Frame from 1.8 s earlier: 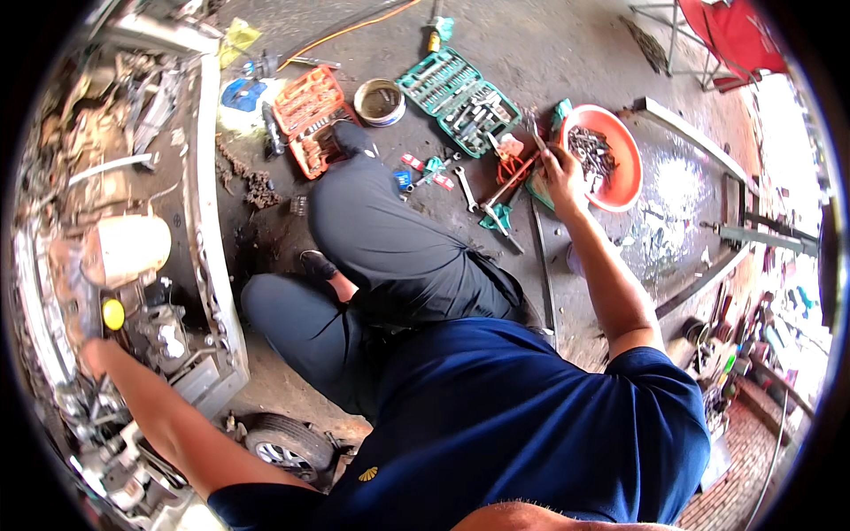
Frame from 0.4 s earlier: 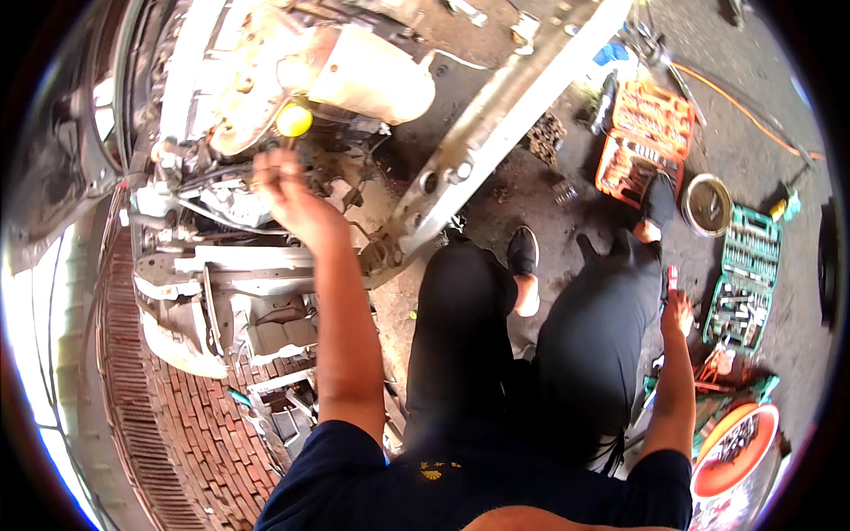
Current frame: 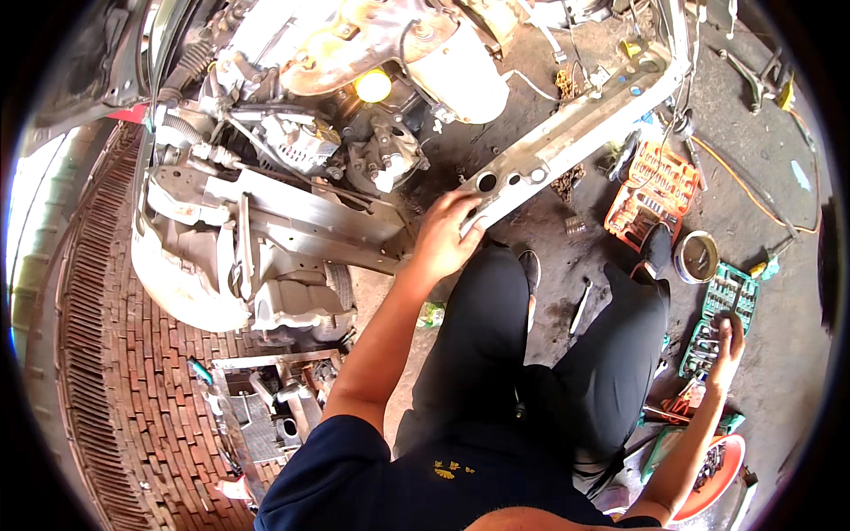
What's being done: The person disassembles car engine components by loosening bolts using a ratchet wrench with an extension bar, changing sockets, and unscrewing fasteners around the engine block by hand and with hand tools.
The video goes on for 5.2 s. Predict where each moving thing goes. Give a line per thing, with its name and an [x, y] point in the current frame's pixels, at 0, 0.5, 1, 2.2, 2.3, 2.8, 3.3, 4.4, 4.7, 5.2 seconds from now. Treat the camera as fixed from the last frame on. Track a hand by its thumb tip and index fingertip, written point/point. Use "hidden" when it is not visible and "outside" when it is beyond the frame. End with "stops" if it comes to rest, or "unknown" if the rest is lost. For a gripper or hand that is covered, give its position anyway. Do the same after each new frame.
long steel wrench: [725, 335] [432, 124] [357, 106] [361, 106] [362, 105] [366, 102] [367, 97] [369, 102] [365, 106] [363, 107]
left hand: [483, 220]/[480, 197] [486, 205]/[487, 195] [490, 220]/[496, 207] [505, 232]/[502, 212] [505, 231]/[502, 211] [503, 233]/[501, 210] [505, 230]/[503, 209] [509, 234]/[505, 207] stops
right hand: [729, 327]/[725, 319] [463, 142]/[465, 136] [378, 109]/[380, 106] [375, 108]/[407, 121] [376, 111]/[406, 124] [388, 110]/[398, 108] [391, 101]/[404, 101] [386, 107]/[407, 107] stops

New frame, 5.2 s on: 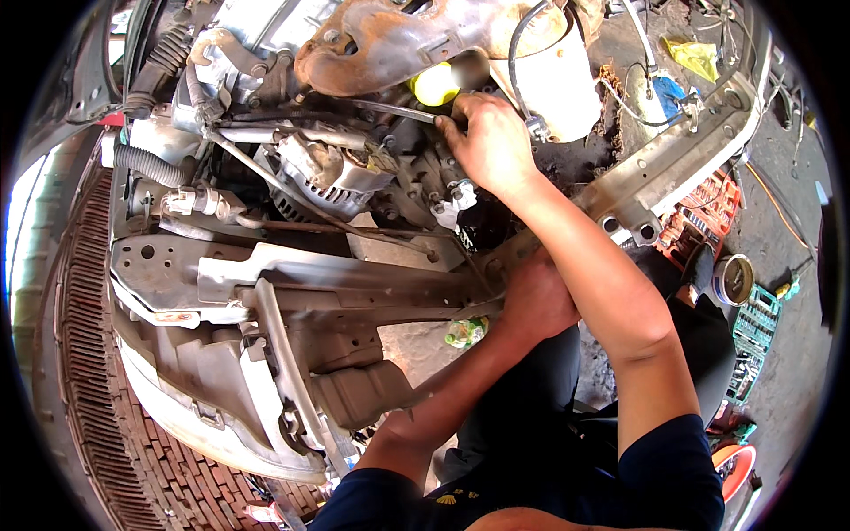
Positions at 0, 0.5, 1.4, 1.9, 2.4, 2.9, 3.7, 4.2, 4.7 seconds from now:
long steel wrench: [409, 114] [406, 121] [397, 130] [487, 139] [582, 290] [494, 159] [205, 143] [237, 134] [250, 68]
left hand: [597, 293]/[591, 256] [599, 292]/[594, 258] [597, 291]/[586, 258] [588, 269]/[576, 234] [586, 283]/[575, 240] outside/[620, 455] [119, 285]/[121, 249] unknown
right hand: [442, 121]/[462, 117] [442, 135]/[463, 130] [429, 150]/[452, 142] [537, 144]/[556, 136] [632, 290]/[622, 283] [534, 230]/[502, 254] [214, 110]/[214, 128] [235, 109]/[245, 118] [256, 53]/[244, 71]

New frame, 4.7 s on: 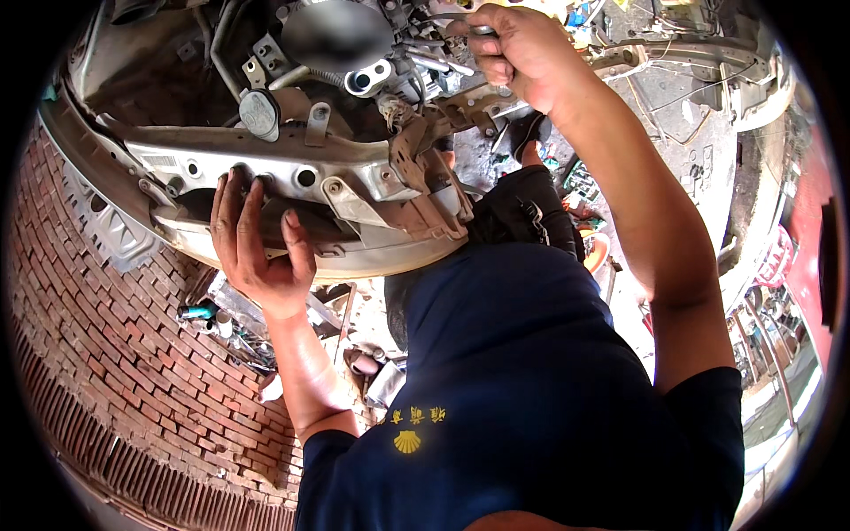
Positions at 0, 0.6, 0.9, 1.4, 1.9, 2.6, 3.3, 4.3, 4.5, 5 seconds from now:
long steel wrench: [467, 31] [455, 30] [456, 23] [451, 41] [412, 40] [381, 42] [395, 53] [392, 46] [400, 49] [406, 47]
right hand: [467, 17]/[463, 30] [457, 29]/[443, 40] [465, 27]/[445, 37] [448, 27]/[442, 46] [411, 26]/[415, 55] [369, 52]/[403, 85] [386, 44]/[384, 65] [373, 48]/[374, 66] [391, 35]/[390, 56] [393, 38]/[394, 59]

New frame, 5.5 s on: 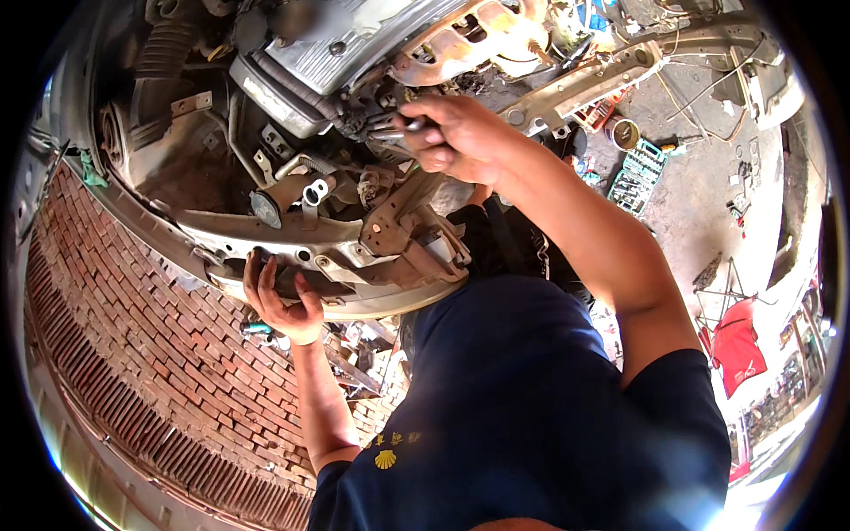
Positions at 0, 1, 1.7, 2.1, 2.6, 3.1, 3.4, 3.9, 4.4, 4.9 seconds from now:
long steel wrench: [406, 121] [355, 146] [382, 122] [421, 98] [531, 153] [492, 121] [454, 92] [482, 72] [483, 75] [490, 77]
left hand: [296, 276]/[271, 257] [298, 275]/[272, 255] [299, 275]/[273, 256] [298, 274]/[272, 256] [297, 275]/[271, 255] [297, 274]/[270, 254] [295, 281]/[265, 260] [292, 289]/[262, 265] [290, 293]/[259, 268] [285, 300]/[259, 277]
right hand: [402, 107]/[404, 128] [346, 138]/[352, 156] [368, 105]/[375, 127] [416, 83]/[418, 107] [538, 166]/[546, 164] [502, 135]/[505, 132] [475, 103]/[475, 95] [463, 73]/[469, 71] [464, 72]/[473, 67] [466, 72]/[485, 82]

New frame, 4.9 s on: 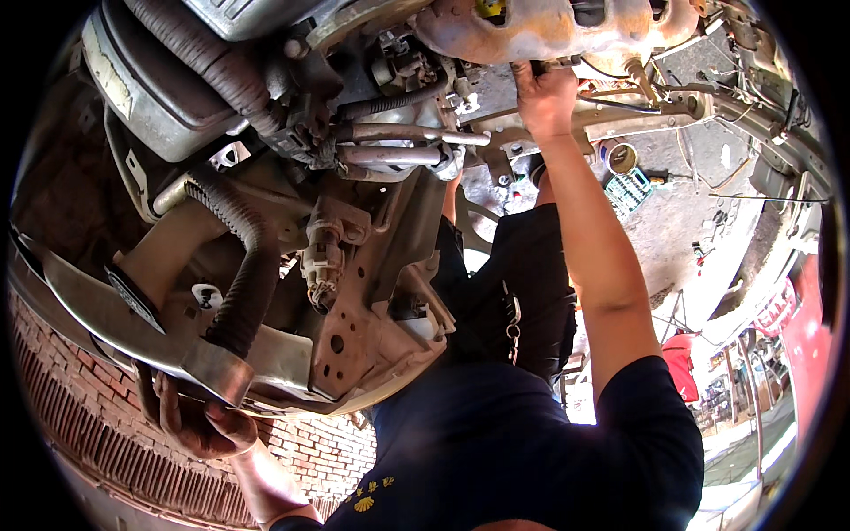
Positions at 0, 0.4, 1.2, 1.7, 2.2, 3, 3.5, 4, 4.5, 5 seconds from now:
left hand: [200, 410]/[156, 373] [214, 422]/[159, 391] [237, 431]/[156, 389] [240, 438]/[163, 400] [233, 437]/[163, 399] [223, 438]/[163, 400] [212, 436]/[159, 400] [212, 445]/[167, 412] [205, 433]/[164, 397] [195, 425]/[159, 389]
right hand: [506, 50]/[522, 71] [508, 58]/[520, 54] [511, 58]/[519, 38] [496, 53]/[499, 49] [496, 55]/[503, 57] [491, 55]/[504, 50] [491, 66]/[488, 52] [498, 50]/[521, 51] [486, 49]/[504, 48] [491, 52]/[506, 52]

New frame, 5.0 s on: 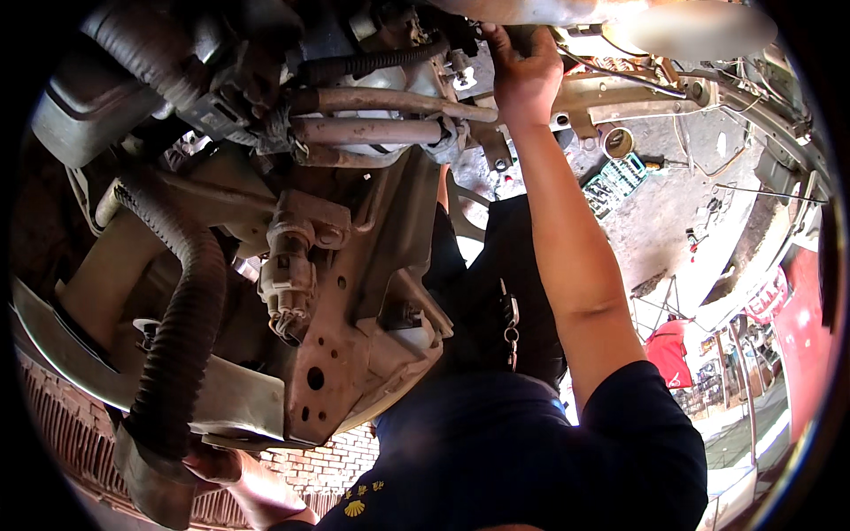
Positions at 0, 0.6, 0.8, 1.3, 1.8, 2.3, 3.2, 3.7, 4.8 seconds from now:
long steel wrench: [522, 40] hidden hidden hidden hidden [513, 41] [545, 45] [548, 46] [570, 187]
left hand: [177, 456]/[136, 416] [176, 459]/[138, 423] [181, 459]/[142, 424] [181, 456]/[143, 421] [184, 457]/[144, 422] [178, 450]/[134, 406] [176, 444]/[135, 409] [173, 445]/[136, 416] [174, 436]/[134, 398]
right hand: [491, 23]/[507, 25] [481, 17]/[496, 4] [481, 12]/outside [493, 20]/[486, 3] [474, 11]/[487, 39] [489, 27]/[489, 23] [524, 27]/[532, 16] [526, 25]/[539, 16] [614, 237]/[571, 212]

